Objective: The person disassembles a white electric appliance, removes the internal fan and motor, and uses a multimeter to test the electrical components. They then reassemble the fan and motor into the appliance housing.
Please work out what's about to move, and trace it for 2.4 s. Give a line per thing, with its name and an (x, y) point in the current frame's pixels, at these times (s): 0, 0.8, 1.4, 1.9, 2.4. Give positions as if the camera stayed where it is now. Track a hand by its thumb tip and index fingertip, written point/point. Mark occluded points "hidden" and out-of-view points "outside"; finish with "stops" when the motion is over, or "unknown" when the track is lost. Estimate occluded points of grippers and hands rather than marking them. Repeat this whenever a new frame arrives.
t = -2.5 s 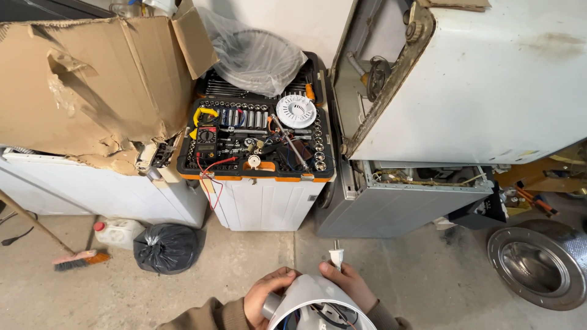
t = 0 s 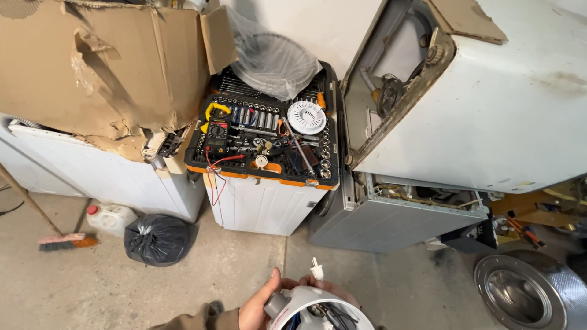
white electric appliance with fan motor and power plug: (317, 313) (322, 315) (319, 316) (325, 319) (302, 268)
left hand: (275, 270)/(302, 287) (275, 304)/(299, 280) (285, 317)/(283, 280) (289, 321)/(289, 282) (263, 304)/(291, 266)
right hand: (320, 281)/(303, 284) (329, 278)/(314, 280) (336, 281)/(322, 282) (340, 281)/(329, 284) (360, 275)/(344, 270)

